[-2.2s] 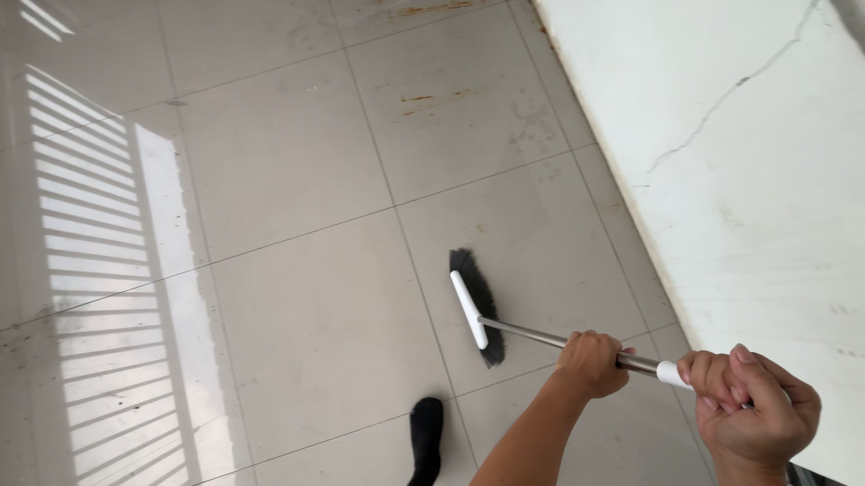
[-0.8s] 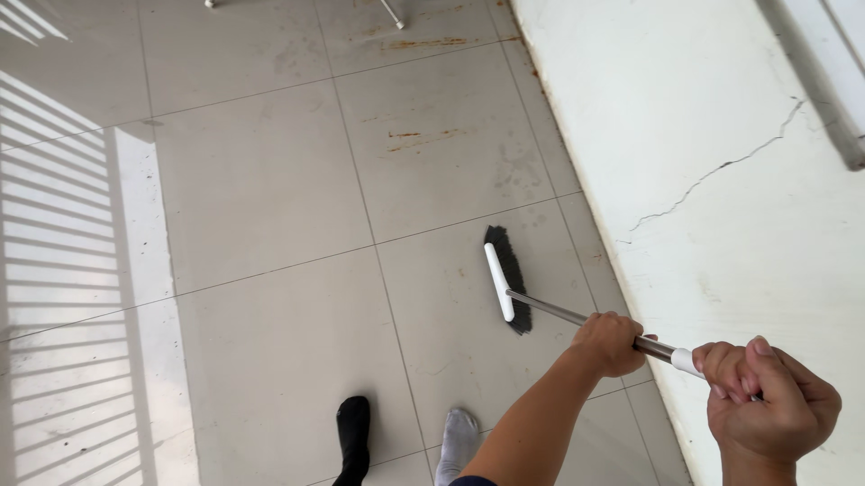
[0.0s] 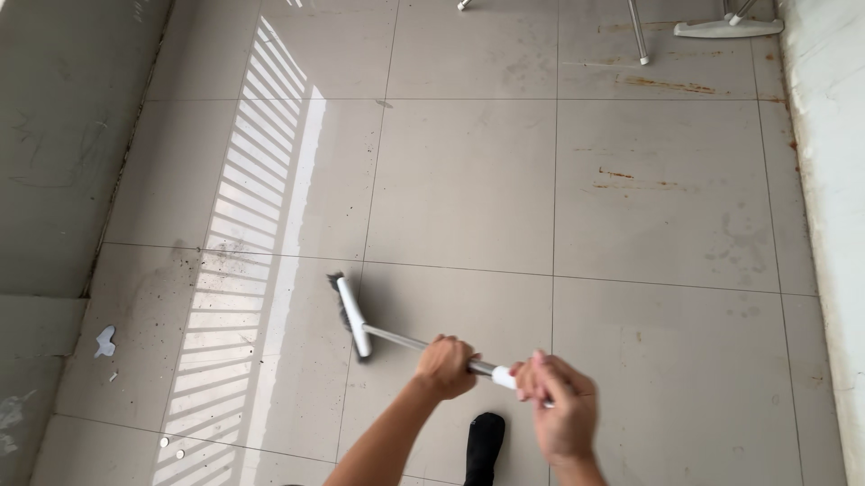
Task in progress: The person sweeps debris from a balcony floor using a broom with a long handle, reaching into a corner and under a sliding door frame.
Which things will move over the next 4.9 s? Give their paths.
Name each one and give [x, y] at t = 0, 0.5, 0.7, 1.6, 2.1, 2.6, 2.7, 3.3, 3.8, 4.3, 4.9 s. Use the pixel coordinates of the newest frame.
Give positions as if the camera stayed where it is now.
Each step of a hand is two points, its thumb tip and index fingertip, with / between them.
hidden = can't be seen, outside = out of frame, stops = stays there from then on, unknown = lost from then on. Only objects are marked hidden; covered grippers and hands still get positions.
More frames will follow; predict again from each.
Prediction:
long-handled broom with white head and dark bristles: [406, 342] [533, 344] [462, 349] [631, 217] [566, 246] [358, 298] [404, 267] [479, 227] [391, 224] [429, 63] [351, 160]
left hand: [477, 365]/[470, 375] [606, 384]/[604, 387] [528, 371]/[525, 375] [691, 259]/[683, 264] [623, 281]/[619, 289] [436, 310]/[435, 313] [486, 281]/[487, 277] [553, 243]/[554, 244] [462, 230]/[457, 237] [491, 73]/[467, 64] [410, 179]/[403, 146]
right hand: [554, 357]/[558, 398] [700, 364]/[691, 423] [581, 356]/[585, 405] [789, 207]/[783, 267] [730, 226]/[736, 263] [493, 264]/[505, 295] [579, 231]/[588, 268] [604, 171]/[615, 202] [476, 168]/[467, 182] [538, 48]/[541, 47] [419, 120]/[420, 123]

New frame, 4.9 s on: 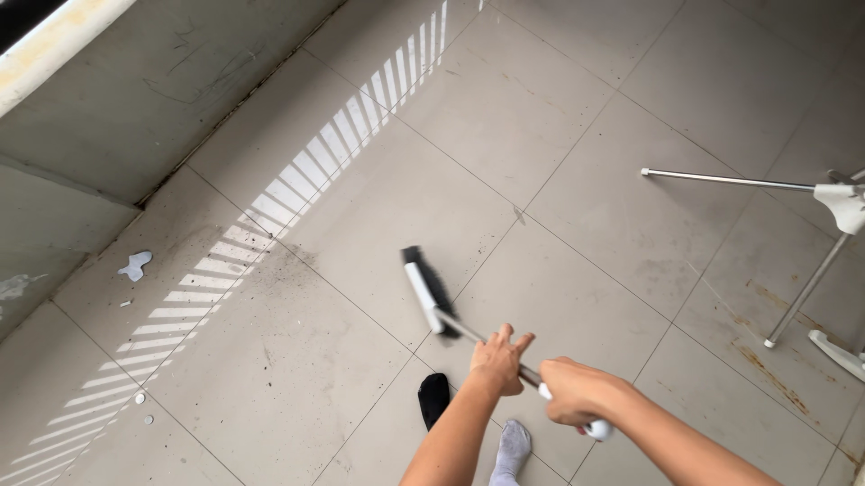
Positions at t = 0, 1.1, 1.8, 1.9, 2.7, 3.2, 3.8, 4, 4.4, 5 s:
long-handled broom with white head and dark bristles: [469, 333] [527, 274] [469, 264] [507, 243] [384, 291] [316, 294] [349, 332] [308, 358] [426, 154] [347, 206]
left hand: [510, 385]/[524, 337] [583, 296]/[583, 294] [540, 285]/[536, 284] [578, 272]/[571, 275] [454, 287]/[449, 303] [401, 262]/[396, 287] [418, 317]/[419, 315] [388, 330]/[386, 343] [496, 161]/[500, 160] [407, 204]/[407, 204]
right hand: [575, 407]/[573, 405] [650, 263]/[670, 302] [650, 268]/[654, 300] [683, 257]/[691, 298] [474, 287]/[492, 317] [438, 236]/[463, 265] [440, 272]/[460, 296] [417, 299]/[439, 315] [522, 109]/[539, 142] [416, 135]/[437, 152]

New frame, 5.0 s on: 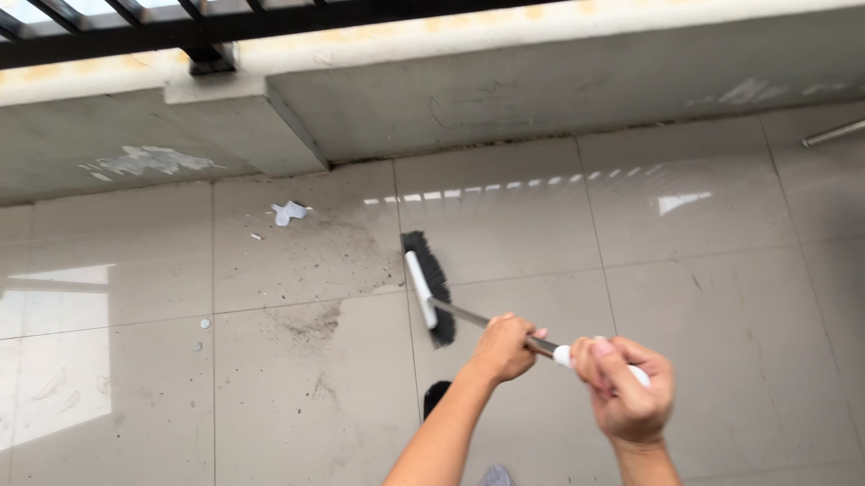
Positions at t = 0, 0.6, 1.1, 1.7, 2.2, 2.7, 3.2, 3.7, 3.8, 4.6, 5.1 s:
long-handled broom with white head and dark bristles: [473, 319] [564, 216] [568, 226] [417, 196] [581, 125] [400, 65] [268, 53] [352, 66] [331, 77] [479, 152] [472, 206]
white paper scrap: [288, 212] [288, 212] [288, 212] [288, 212] [288, 212] [288, 212] [186, 164] [214, 257] stops
left hand: [529, 348]/[529, 346] [632, 250]/[632, 249] [634, 257]/[635, 263] [483, 211]/[481, 217] [630, 154]/[631, 151] [462, 79]/[450, 95] [347, 34]/[347, 68] [426, 57]/[420, 81] [402, 69]/[396, 91] [533, 178]/[532, 180] [540, 227]/[530, 239]
right hand: [605, 348]/[614, 388] [744, 224]/[754, 268] [745, 210]/[759, 248] [545, 151]/[560, 173] [658, 95]/[664, 128] [456, 48]/[475, 74] outside/[390, 25] [416, 31]/[436, 59] [397, 46]/[422, 70] [534, 141]/[542, 172] [548, 206]/[552, 239]

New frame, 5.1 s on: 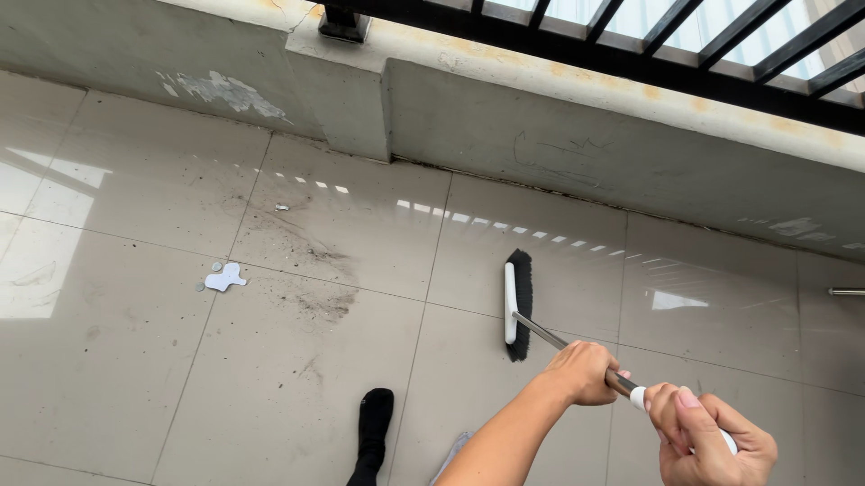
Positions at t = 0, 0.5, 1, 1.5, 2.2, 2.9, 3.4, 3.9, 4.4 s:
long-handled broom with white head and dark bristles: [550, 337] [382, 321] [403, 319] [584, 483] [434, 454] [242, 444] outside outside [174, 481]
white paper scrap: [224, 278] [224, 278] [224, 278] [224, 278] [224, 278] outside outside stops
left hand: [625, 380]/[605, 389] [444, 356]/[451, 348] [479, 364]/[484, 359] outside outside outside outside outside outside
right hand: [685, 399]/[690, 453] [481, 359]/[489, 398] [551, 423]/[553, 477] outside outside outside outside outside outside

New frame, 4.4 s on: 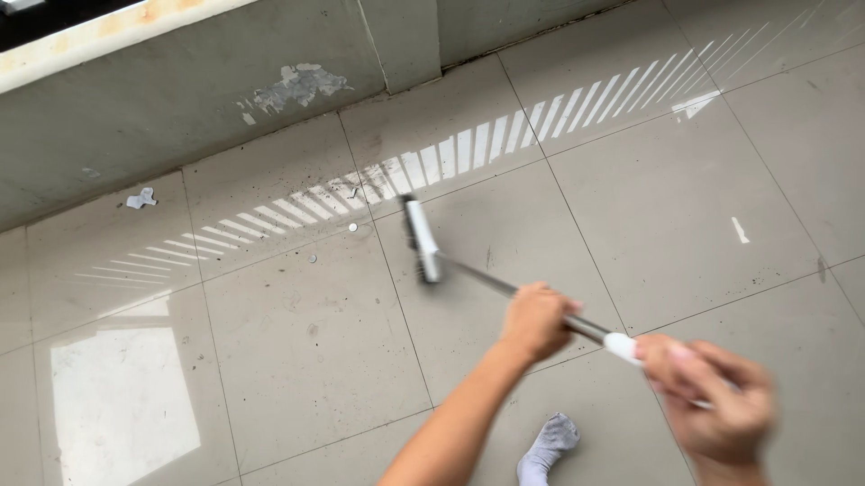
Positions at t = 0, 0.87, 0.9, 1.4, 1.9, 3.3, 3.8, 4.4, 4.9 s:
long-handled broom with white head and dark bristles: [492, 282] [410, 303] [410, 301] [671, 365] [477, 376] [450, 339] [636, 447] [417, 385] outside
left hand: [563, 329]/[573, 318] [484, 339]/[490, 332] [485, 338]/[489, 333] [745, 434]/[740, 436] [536, 423]/[541, 416] [512, 379]/[509, 379] outside [476, 440]/[481, 435] outside
right hand: [689, 357]/[697, 402] [541, 351]/[555, 387] [551, 352]/[562, 388] [833, 481]/outside [612, 449]/[617, 476] [582, 420]/[584, 458] outside outside outside

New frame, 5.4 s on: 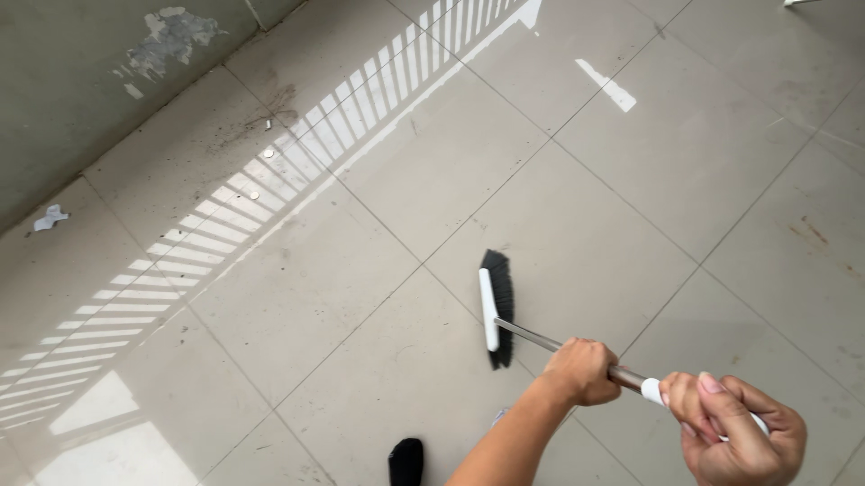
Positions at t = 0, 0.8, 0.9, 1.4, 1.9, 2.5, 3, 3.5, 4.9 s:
long-handled broom with white head and dark bristles: [541, 342] [558, 345] [535, 351] [343, 351] [670, 418] [574, 432] [357, 389] [591, 436] outside
left hand: [606, 382]/[601, 386] [612, 400]/[622, 395] [596, 403]/[600, 398] [421, 377]/[418, 382] [738, 477]/[721, 475] outside [432, 418]/[432, 415] outside outside
right hand: [707, 387]/[719, 435] [684, 428]/[686, 472] [649, 437]/[645, 456] [486, 388]/[497, 428] outside outside [507, 450]/outside outside outside

